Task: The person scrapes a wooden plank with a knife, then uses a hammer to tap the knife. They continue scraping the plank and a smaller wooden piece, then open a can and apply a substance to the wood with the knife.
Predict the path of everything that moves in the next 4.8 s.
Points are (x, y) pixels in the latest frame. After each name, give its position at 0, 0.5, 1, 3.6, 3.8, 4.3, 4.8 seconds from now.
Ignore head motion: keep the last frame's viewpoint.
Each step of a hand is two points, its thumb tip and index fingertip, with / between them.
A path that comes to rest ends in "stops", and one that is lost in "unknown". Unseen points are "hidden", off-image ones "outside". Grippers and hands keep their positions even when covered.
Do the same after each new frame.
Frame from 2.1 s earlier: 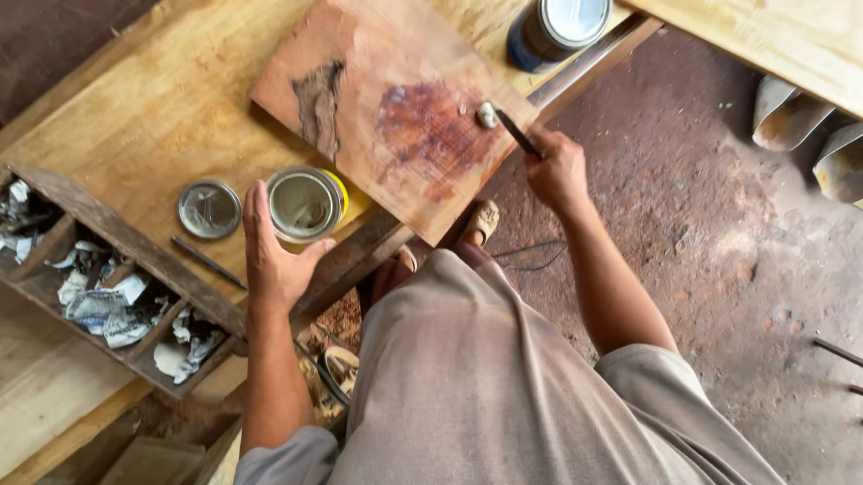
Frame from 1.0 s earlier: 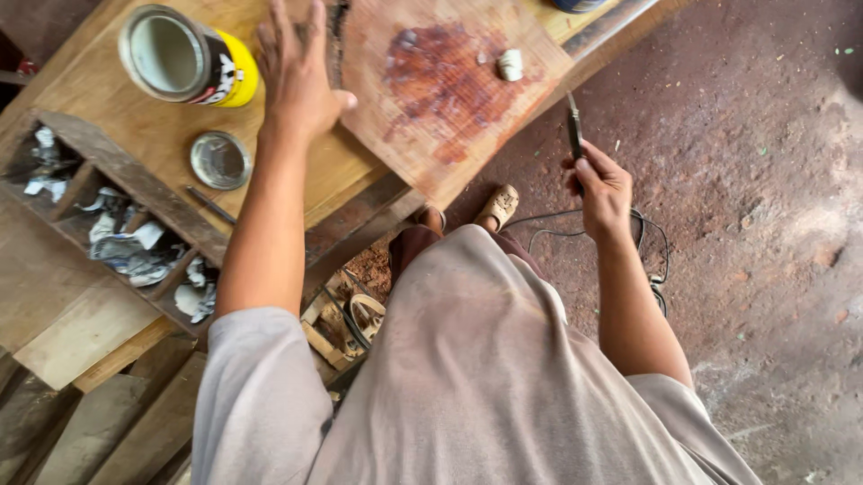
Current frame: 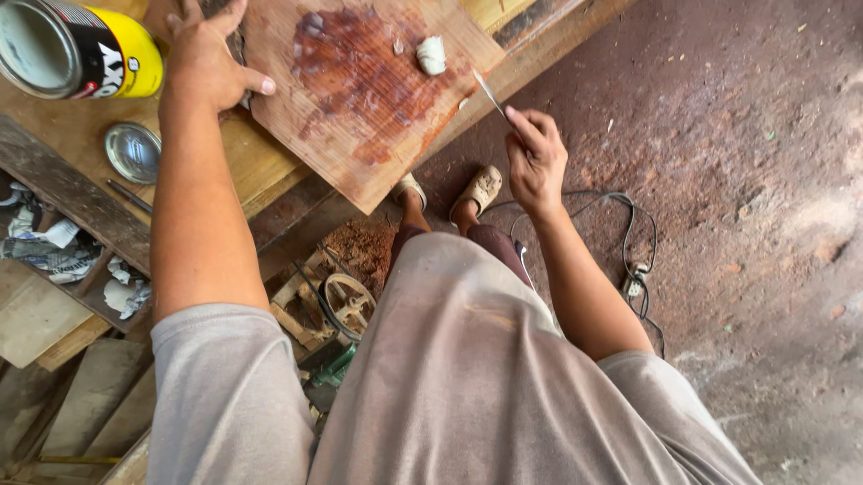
knife with dark handle: (500, 108) (517, 138) (504, 161) (471, 177) (437, 156) (445, 159) (423, 168)
left hand: (271, 98)/outside (272, 106)/outside (271, 92)/(243, 17) (278, 79)/(247, 45) (275, 79)/(243, 39) (276, 69)/(249, 67) (282, 76)/(260, 64)
right hand: (511, 144)/(509, 118) (524, 157)/(521, 130) (509, 179)/(503, 151) (485, 189)/(475, 170) (458, 173)/(451, 151) (466, 187)/(458, 165) (462, 211)/(444, 184)

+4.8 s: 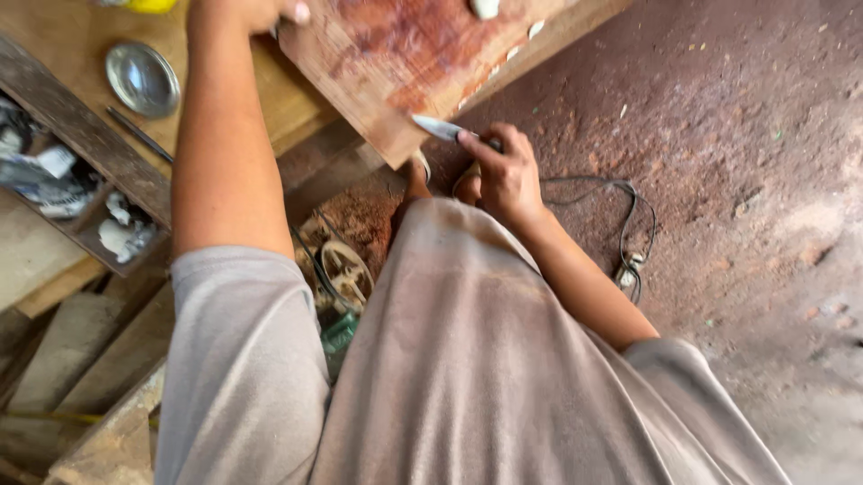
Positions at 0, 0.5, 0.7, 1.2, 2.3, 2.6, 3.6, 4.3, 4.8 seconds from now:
knife with dark handle: (452, 133) (562, 76) (524, 101) (501, 119) (559, 77) (576, 64) (564, 29) (584, 46) (544, 129)
left hand: (304, 23)/(280, 8) (300, 41)/outside (297, 32)/outside (300, 18)/outside (303, 26)/outside (310, 35)/outside (315, 12)/outside (321, 18)/outside (318, 16)/outside
right hand: (487, 182)/(474, 152) (586, 95)/(577, 73) (546, 126)/(527, 108) (543, 123)/(530, 102) (545, 140)/(532, 108) (568, 93)/(572, 74) (589, 55)/(583, 36) (605, 79)/(591, 57) (551, 143)/(552, 120)

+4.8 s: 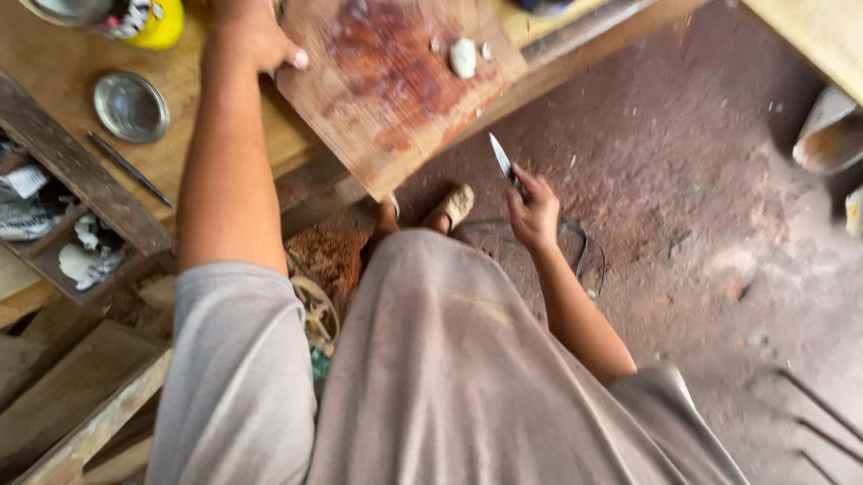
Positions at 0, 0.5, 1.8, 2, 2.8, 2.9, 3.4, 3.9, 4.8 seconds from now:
knife with dark handle: (507, 166) (529, 190) (532, 258) (529, 259) (618, 213) (641, 193) (649, 185) (588, 136) (451, 169)
yellow and black epoxy can: (111, 19) (111, 19) (111, 19) (117, 3) (87, 13) (87, 13) (87, 13) (87, 13) hidden
round metal can lid: (131, 106) (131, 106) outside outside (53, 4) (53, 4) (53, 4) (53, 4) hidden
blue, red and black can: (545, 5) (545, 5) (545, 5) (545, 5) (545, 5) (545, 5) outside (225, 89) (169, 134)
left hand: (306, 41)/(282, 11) (342, 49)/outside (136, 22)/outside (150, 16)/outside outside outside (566, 28)/outside (263, 134)/(222, 94) (196, 178)/(142, 119)
right hand: (513, 179)/(515, 158) (536, 202)/(531, 206) (526, 269)/(525, 267) (526, 269)/(526, 267) (618, 218)/(617, 217) (640, 207)/(637, 208) (651, 196)/(647, 195) (589, 157)/(585, 150) (469, 193)/(461, 171)

